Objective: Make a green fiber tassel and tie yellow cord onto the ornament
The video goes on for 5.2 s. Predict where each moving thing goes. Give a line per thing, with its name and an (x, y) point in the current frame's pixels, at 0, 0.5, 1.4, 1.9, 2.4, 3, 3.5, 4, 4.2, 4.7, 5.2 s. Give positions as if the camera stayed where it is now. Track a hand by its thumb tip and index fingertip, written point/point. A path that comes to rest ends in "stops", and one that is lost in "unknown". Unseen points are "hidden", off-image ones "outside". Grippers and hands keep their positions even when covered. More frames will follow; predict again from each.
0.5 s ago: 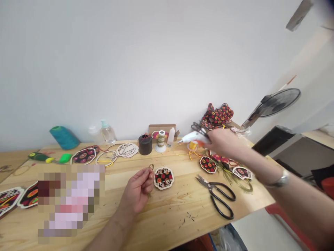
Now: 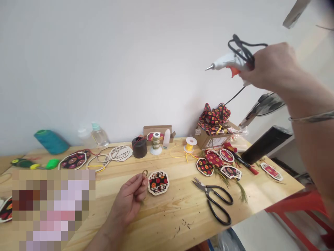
white hot glue gun with black cord: (234, 62) (218, 119) (216, 123) stops
white spool of yellow cord: (190, 144) (190, 144) (190, 144) (190, 144) (190, 144) (190, 144) (190, 144) (190, 144) (190, 144) (183, 142) (185, 142)
right hand: (228, 71)/(248, 77) (220, 123)/(223, 120) (205, 154)/(201, 153) (206, 152)/(203, 153) (214, 152)/(216, 155) (223, 163)/(216, 163) (219, 143)/(212, 147) (198, 148)/(198, 144) (190, 146)/(190, 137) (181, 138)/(186, 139) (185, 156)/(184, 158)

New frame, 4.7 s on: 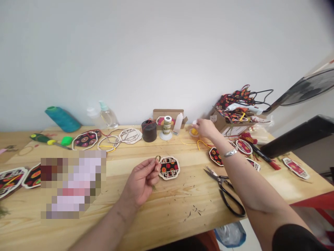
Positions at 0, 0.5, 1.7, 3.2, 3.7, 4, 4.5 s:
green fiber tassel: (158, 160) (158, 160) (157, 159) (147, 155) (142, 155) (145, 157) (150, 157)
piece of yellow cord: hidden hidden hidden (181, 150) (171, 151) (182, 167) (174, 156)
left hand: (160, 162)/(159, 163) (159, 162)/(159, 163) (159, 162)/(159, 162) (149, 158)/(148, 157) (143, 158)/(142, 159) (147, 160)/(145, 161) (152, 160)/(151, 160)
right hand: (194, 124)/(198, 125) (197, 143)/(195, 145) (185, 138)/(186, 140) (178, 158)/(173, 157) (169, 162)/(169, 166) (169, 138)/(165, 134) (182, 159)/(179, 162)

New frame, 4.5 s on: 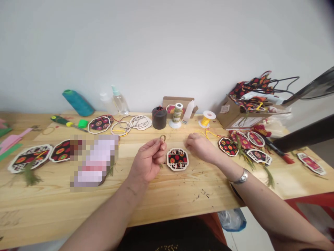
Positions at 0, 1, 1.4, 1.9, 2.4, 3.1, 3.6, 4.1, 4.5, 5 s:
green fiber tassel: (162, 139) (169, 146) (170, 146) (175, 150) (174, 150) (174, 150) (171, 149) (170, 147) (177, 149) (174, 147)
piece of yellow cord: (187, 139) (177, 142) (179, 143) (182, 152) (183, 157) (180, 155) (179, 155) (182, 155) (187, 158) (186, 153)
left hand: (165, 143)/(163, 143) (172, 145)/(170, 152) (174, 146)/(172, 150) (178, 149)/(176, 157) (178, 150)/(177, 154) (178, 150)/(176, 154) (174, 149)/(174, 154) (173, 146)/(173, 151) (178, 150)/(179, 152) (178, 150)/(179, 150)
right hand: (191, 147)/(188, 149) (177, 138)/(176, 141) (218, 159)/(214, 160) (180, 156)/(180, 159) (177, 155)/(180, 157) (173, 160)/(173, 154) (175, 154)/(173, 152) (180, 148)/(181, 150) (181, 147)/(181, 150) (180, 146)/(175, 145)

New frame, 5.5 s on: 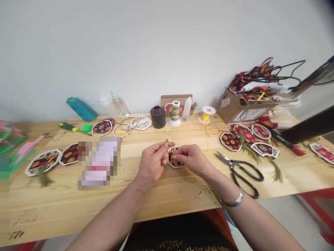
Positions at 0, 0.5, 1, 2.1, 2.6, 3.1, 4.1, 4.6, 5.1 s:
green fiber tassel: (167, 142) (166, 142) (165, 142) (169, 144) (170, 145) (168, 144) (174, 146) (177, 147) (177, 148)
black-handled scissors: (239, 169) (239, 169) (237, 168) (195, 162) (196, 163) (218, 163) (242, 154) stops
piece of yellow cord: (171, 147) (175, 150) (173, 151) (173, 150) (174, 151) (174, 154) (175, 151) (178, 152) (178, 151)
left hand: (171, 143)/(173, 144) (170, 142)/(173, 144) (170, 142)/(172, 143) (171, 147)/(175, 145) (173, 148)/(176, 146) (170, 146)/(173, 145) (175, 147)/(177, 152) (178, 150)/(180, 154) (179, 151)/(181, 154)
right hand: (172, 157)/(174, 160) (192, 152)/(188, 152) (243, 175)/(240, 165) (195, 167)/(198, 162) (196, 167)/(206, 167) (218, 168)/(225, 167) (178, 145)/(178, 147) (180, 149)/(180, 148) (180, 149)/(180, 151)

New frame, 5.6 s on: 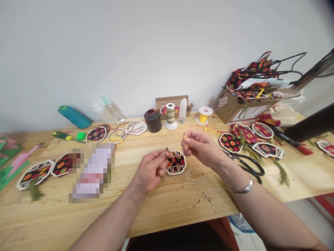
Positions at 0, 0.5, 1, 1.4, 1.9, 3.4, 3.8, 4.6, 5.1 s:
green fiber tassel: (167, 152) (168, 153) (170, 155) (171, 157) (173, 159) (174, 155) (172, 155) stops
piece of yellow cord: (172, 158) (173, 155) (174, 155) (174, 156) (174, 158) (176, 154) (175, 154) (175, 155) (180, 163)
left hand: (170, 153)/(171, 156) (171, 155)/(172, 159) (173, 156)/(173, 162) (174, 158)/(175, 164) (176, 161)/(177, 168) (176, 156)/(177, 163) (173, 153)/(174, 155) (174, 156)/(175, 155) (178, 161)/(180, 158)
right hand: (183, 139)/(185, 141) (176, 153)/(178, 151) (175, 154)/(177, 156) (175, 155)/(179, 154) (174, 158)/(176, 152) (175, 150)/(179, 153) (175, 150)/(179, 153) (177, 145)/(177, 149) (173, 157)/(175, 159)

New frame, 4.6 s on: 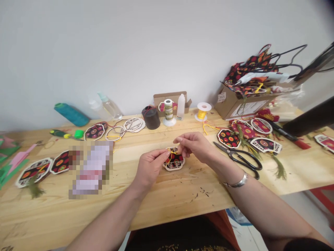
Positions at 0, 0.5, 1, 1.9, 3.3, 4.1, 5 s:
piece of yellow cord: (172, 151) (177, 159) (173, 154) (168, 153) (169, 154) (170, 153) (174, 160)
left hand: (171, 152)/(173, 151) (176, 157)/(177, 154) (174, 155)/(175, 156) (169, 150)/(169, 152) (170, 150)/(170, 151) (170, 150)/(171, 152) (175, 157)/(177, 156)
right hand: (174, 141)/(175, 145) (170, 153)/(173, 155) (172, 145)/(175, 153) (168, 154)/(174, 161) (168, 153)/(179, 159) (171, 154)/(177, 159) (171, 153)/(172, 154)

